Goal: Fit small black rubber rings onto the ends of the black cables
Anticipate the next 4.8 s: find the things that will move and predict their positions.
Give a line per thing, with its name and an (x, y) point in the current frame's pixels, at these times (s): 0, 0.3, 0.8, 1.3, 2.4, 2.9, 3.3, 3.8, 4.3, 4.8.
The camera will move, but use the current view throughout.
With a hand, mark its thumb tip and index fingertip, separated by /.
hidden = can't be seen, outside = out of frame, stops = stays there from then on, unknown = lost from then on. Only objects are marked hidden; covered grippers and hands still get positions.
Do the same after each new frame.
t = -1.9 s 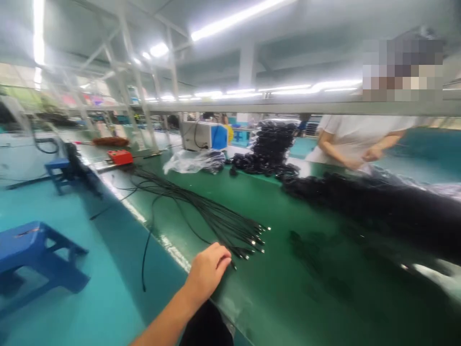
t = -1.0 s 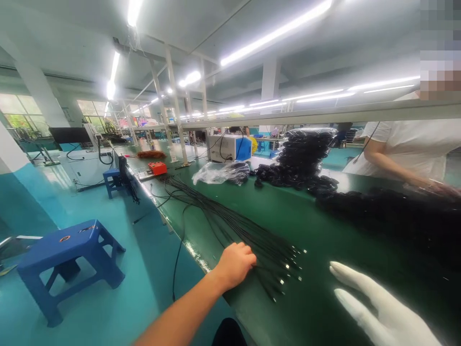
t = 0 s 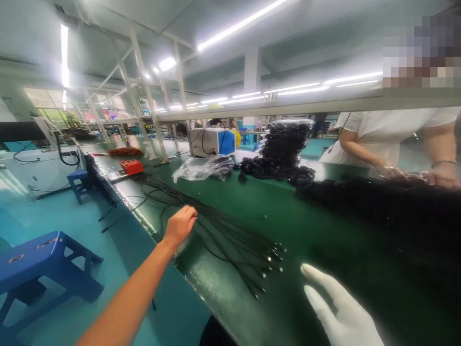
black cable: (189, 217) (208, 217) (244, 225) (253, 229) (253, 264) (308, 278) (296, 291) outside (333, 322) outside
left hand: (194, 218)/(196, 218) (231, 223)/(232, 224) (309, 264)/(312, 273) (329, 275)/(334, 284) unknown
right hand: (310, 287)/(307, 268) (313, 281)/(309, 263) (330, 296)/(302, 292) (345, 299)/(318, 295) (374, 279)/(354, 275) (348, 335)/(298, 311) (366, 294)/(330, 266) outside/(308, 342) (353, 296)/(319, 270) outside/(288, 345)

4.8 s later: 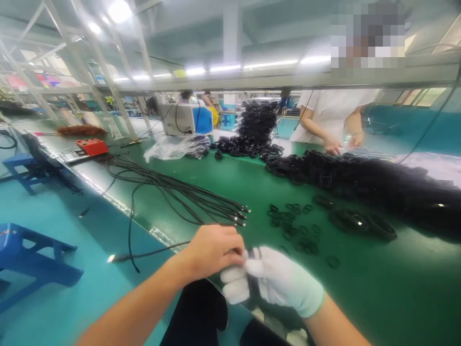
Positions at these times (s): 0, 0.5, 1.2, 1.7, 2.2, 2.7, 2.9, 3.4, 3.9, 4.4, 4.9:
black cable: (253, 281) (265, 251) (256, 259) (259, 273) (259, 262) (254, 253) (256, 256) (260, 262) (262, 268) (257, 248) (260, 249)
left hand: (243, 257)/(240, 256) (232, 240)/(237, 247) (255, 251)/(244, 244) (253, 251)/(249, 249) (254, 237)/(251, 238) (246, 255)/(250, 246) (247, 256)/(250, 251) (253, 253)/(269, 248) (249, 248)/(265, 252) (248, 238)/(264, 244) (251, 237)/(255, 232)
right hand: (248, 265)/(235, 265) (271, 229)/(256, 217) (252, 242)/(244, 241) (255, 256)/(242, 259) (257, 250)/(242, 252) (250, 265)/(239, 277) (250, 275)/(240, 289) (257, 281)/(254, 305) (270, 259)/(254, 272) (244, 267)/(236, 237) (253, 246)/(242, 243)

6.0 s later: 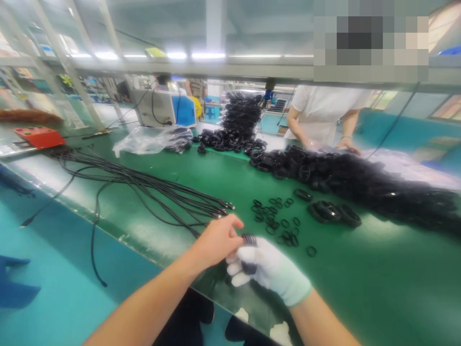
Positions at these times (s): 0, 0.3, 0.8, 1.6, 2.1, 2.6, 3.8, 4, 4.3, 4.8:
black cable: (249, 254) (296, 226) (286, 226) (261, 241) (258, 236) (245, 245) (244, 236) (244, 236) (242, 232) (239, 229)
small black rubber ring: hidden hidden (261, 220) (234, 245) (243, 235) hidden hidden hidden hidden hidden
left hand: (240, 238)/(241, 230) (251, 221)/(252, 223) (259, 218)/(256, 225) (236, 247)/(237, 247) (239, 248)/(249, 226) (243, 271)/(243, 248) (240, 222)/(250, 219) (239, 223)/(249, 219) (239, 220)/(247, 217) (234, 218)/(240, 214)
right hand: (242, 250)/(234, 248) (302, 211)/(284, 209) (278, 218)/(274, 211) (253, 236)/(247, 234) (245, 243)/(243, 233) (237, 261)/(240, 219) (261, 220)/(233, 237) (252, 229)/(235, 238) (249, 256)/(233, 232) (248, 249)/(233, 229)

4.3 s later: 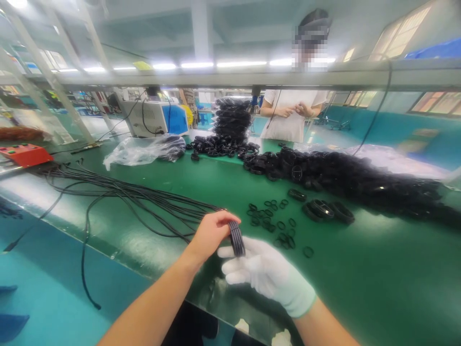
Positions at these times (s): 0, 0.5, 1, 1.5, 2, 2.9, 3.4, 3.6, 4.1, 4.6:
black cable: (237, 239) (235, 236) (242, 248) (246, 260) (249, 258) (259, 268) (250, 263) (246, 261) (237, 257) (233, 264)
left hand: (233, 227)/(241, 223) (229, 225)/(235, 220) (235, 257)/(243, 235) (235, 268)/(240, 262) (238, 269)/(249, 259) (250, 277)/(248, 271) unknown
right hand: (244, 264)/(228, 240) (243, 257)/(228, 237) (250, 251)/(239, 243) (244, 252)/(236, 246) (247, 253)/(239, 243) (254, 245)/(250, 226) unknown

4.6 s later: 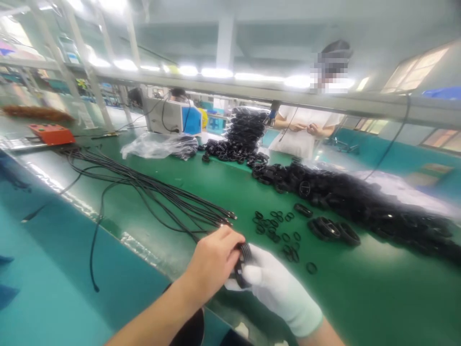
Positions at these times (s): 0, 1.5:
black cable: (243, 264) (323, 215)
left hand: (232, 248)/(244, 245) (232, 234)/(233, 235)
right hand: (247, 271)/(234, 248) (312, 218)/(320, 208)

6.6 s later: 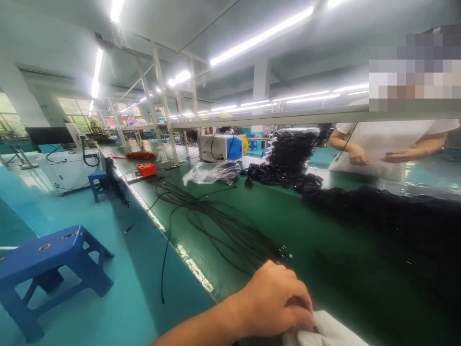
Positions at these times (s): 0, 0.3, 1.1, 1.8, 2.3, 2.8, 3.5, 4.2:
black cable: (227, 240) (272, 253) (308, 282) (336, 332) (345, 315) (344, 314) (335, 327) (337, 312)
left hand: (323, 330)/(310, 315) (319, 298)/(318, 303) (293, 281)/(292, 291) (329, 292)/(320, 291) (320, 321)/(311, 326) (293, 273)/(293, 284) (329, 314)/(314, 302) (325, 319)/(312, 311)
right hand: (253, 295)/(257, 313) (319, 285)/(285, 319) (401, 275)/(387, 277) (341, 321)/(295, 304) (342, 287)/(323, 279) (377, 298)/(328, 271) (334, 313)/(308, 304) (325, 292)/(308, 279)

